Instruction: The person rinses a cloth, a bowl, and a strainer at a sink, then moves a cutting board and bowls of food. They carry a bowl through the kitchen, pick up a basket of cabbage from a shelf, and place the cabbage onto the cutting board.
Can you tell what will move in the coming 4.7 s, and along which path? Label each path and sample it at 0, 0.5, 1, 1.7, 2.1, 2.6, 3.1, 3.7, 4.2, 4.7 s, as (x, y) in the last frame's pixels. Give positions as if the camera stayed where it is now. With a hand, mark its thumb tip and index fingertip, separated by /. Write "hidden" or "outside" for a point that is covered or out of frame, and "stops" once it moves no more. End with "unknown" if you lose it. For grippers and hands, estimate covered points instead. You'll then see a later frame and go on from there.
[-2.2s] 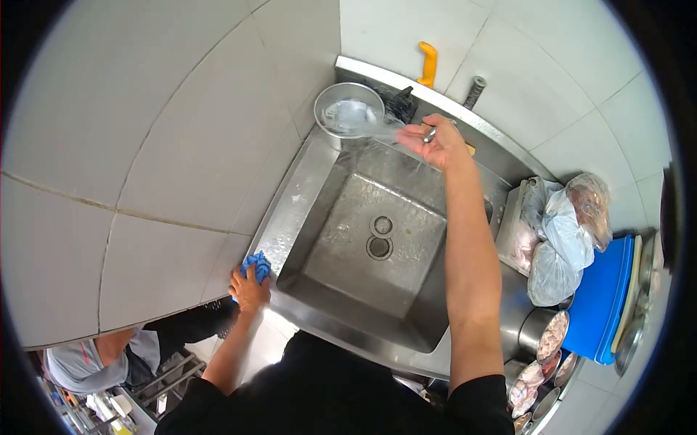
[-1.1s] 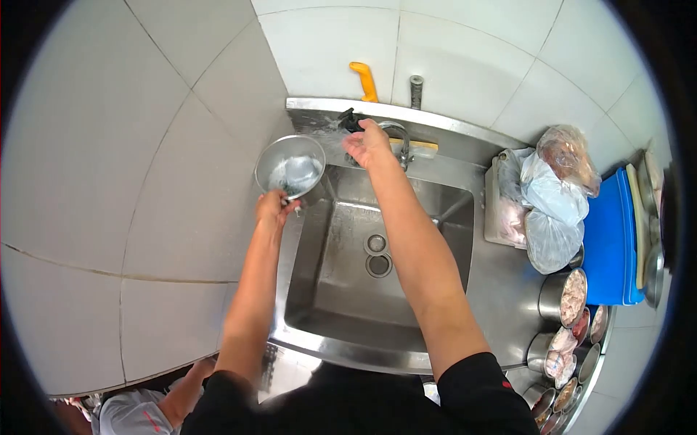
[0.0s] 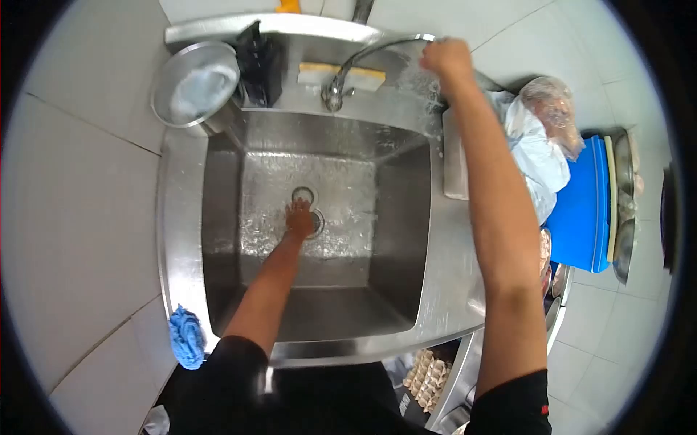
blue cloth: (186, 337) (186, 337) (186, 337) (192, 374) (277, 334) (293, 308) outside hidden hidden hidden
curved faucet spout: (376, 46) (380, 49) (372, 60) (348, 58) stops
round drain strainer: (303, 197) (308, 221) stops
left hand: (311, 216)/(307, 201) (316, 233)/(309, 219) (233, 304)/(224, 289) (187, 392)/(188, 373) (270, 377)/(279, 354) (301, 343)/(289, 335) outside (292, 420)/(284, 411) (458, 352)/(455, 332) (615, 220)/(608, 218)
right hand: (425, 52)/(435, 50) (417, 60)/(415, 67) (403, 86)/(401, 95) (263, 239)/(277, 197) (247, 323)/(224, 329) (260, 286)/(271, 300) (293, 336)/(283, 322) (450, 366)/(463, 356) (615, 285)/(617, 285) (616, 284)/(620, 286)

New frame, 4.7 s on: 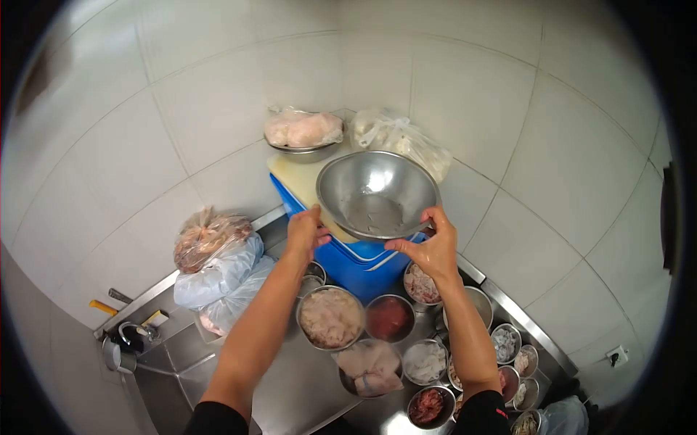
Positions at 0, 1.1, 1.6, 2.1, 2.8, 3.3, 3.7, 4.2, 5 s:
empty steel mixing bowl: (377, 195) (473, 308) (463, 313) stops
yellowed plastic cutting board: (316, 187) (350, 191) (338, 209) (324, 239) (310, 256) (302, 264) (276, 297) (212, 382) (273, 407)
clear bag of white food pieces: (401, 141) (401, 141) (383, 153) (392, 154) (383, 170) (397, 168) stops
steel bowl of bagged raw chicken: (304, 133) (304, 133) (304, 133) (267, 174) (254, 185) (257, 183) (292, 150) (318, 147) (318, 147)
left hand: (317, 204)/(321, 212) (331, 199)/(332, 207) (318, 219)/(320, 223) (275, 261)/(278, 242) (258, 280)/(257, 260) (254, 279)/(258, 261) (213, 323)/(216, 294) (172, 419)/(171, 397) (216, 399)/(218, 393)
right hand: (391, 243)/(423, 220) (476, 321)/(503, 301) (386, 165)/(401, 128) (414, 105)/(420, 108) (364, 138)/(370, 131) (296, 183)/(291, 187) (318, 157)/(315, 158) (293, 368)/(303, 357) outside

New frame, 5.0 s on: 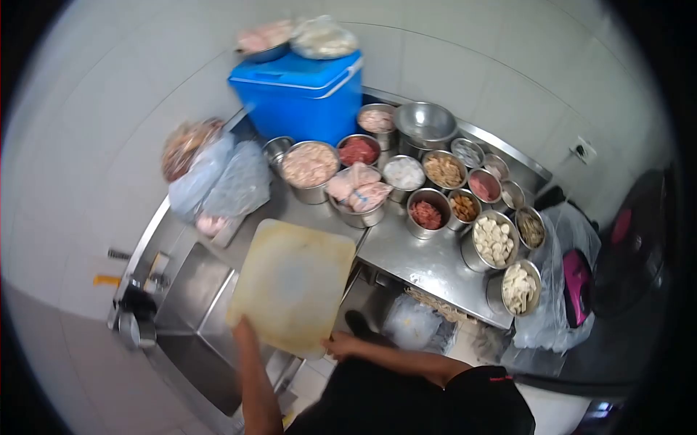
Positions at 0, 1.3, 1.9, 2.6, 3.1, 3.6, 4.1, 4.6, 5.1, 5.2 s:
empty steel mixing bowl: (425, 122) (507, 394) outside hidden hidden hidden hidden hidden hidden hidden
yellowed plastic cutting board: (292, 285) (381, 307) hidden hidden hidden hidden hidden hidden hidden hidden
left hand: (239, 312)/(239, 309) (413, 338)/(415, 328) (516, 431)/(519, 425) unknown
right hand: (321, 339)/(326, 342) (493, 413)/(487, 397) outside unknown

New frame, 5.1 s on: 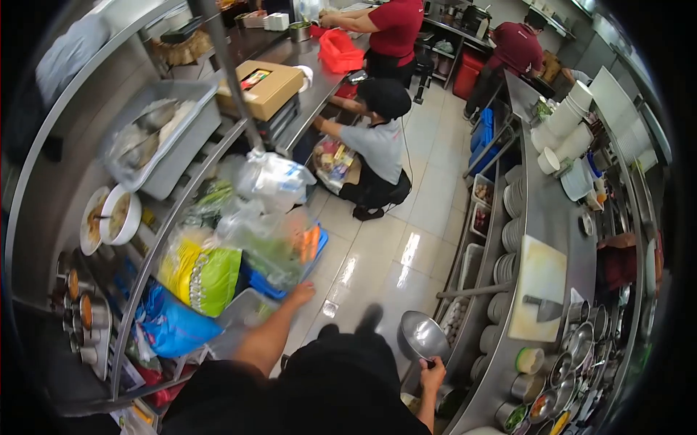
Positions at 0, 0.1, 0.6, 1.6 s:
empty steel mixing bowl: (424, 337) (431, 316) (469, 211) (488, 96)
left hand: (312, 290)/(310, 286) (321, 283)/(320, 279) (360, 245)/(360, 252) (425, 186)/(417, 188)
right hand: (419, 356)/(430, 354) (428, 335)/(438, 333) (475, 229)/(481, 228) (490, 102)/(492, 104)

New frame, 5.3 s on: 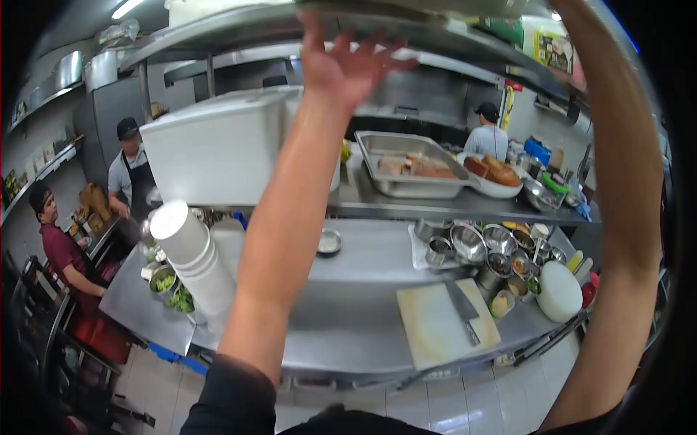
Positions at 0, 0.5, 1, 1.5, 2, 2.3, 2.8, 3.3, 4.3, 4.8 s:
white plastic basket: hidden hidden (348, 359) (370, 369) (364, 341) stops
large whole napa cabbage: hidden hidden (345, 314) (364, 351) (359, 326) (362, 325) (357, 315) (379, 301) (447, 323) (450, 326)
cut napa cabbage piece: hidden hidden (355, 377) (382, 403) (376, 373) (369, 377) (369, 377) (369, 377) (376, 366) (378, 365)
left hand: (295, 10)/(365, 11) (245, 353)/(345, 111) (366, 430)/(361, 406) (348, 434)/(345, 426) (293, 343)/(295, 339) (337, 302)/(334, 296) (326, 298)/(332, 297) (359, 296)/(377, 288) (354, 366)/(335, 343) (308, 354)/(301, 347)

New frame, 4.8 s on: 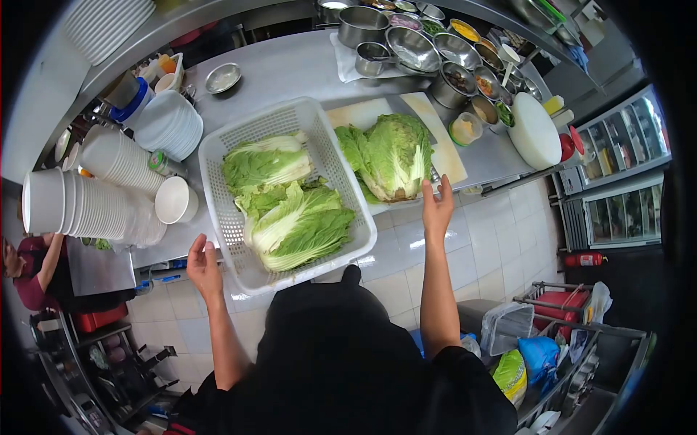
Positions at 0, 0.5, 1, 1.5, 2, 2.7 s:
cut napa cabbage piece: (302, 227) (305, 228) (303, 227) (301, 226) (295, 228) (285, 234)
left hand: (210, 242)/(202, 234) (219, 244)/(220, 236) (238, 245)/(237, 242) (239, 244)/(241, 242) (235, 246)/(238, 240) (233, 248)/(236, 242)
right hand: (424, 182)/(439, 175) (365, 236)/(377, 209) (359, 263)/(370, 216) (356, 262)/(361, 219) (345, 259)/(353, 212) (299, 249)/(256, 214)

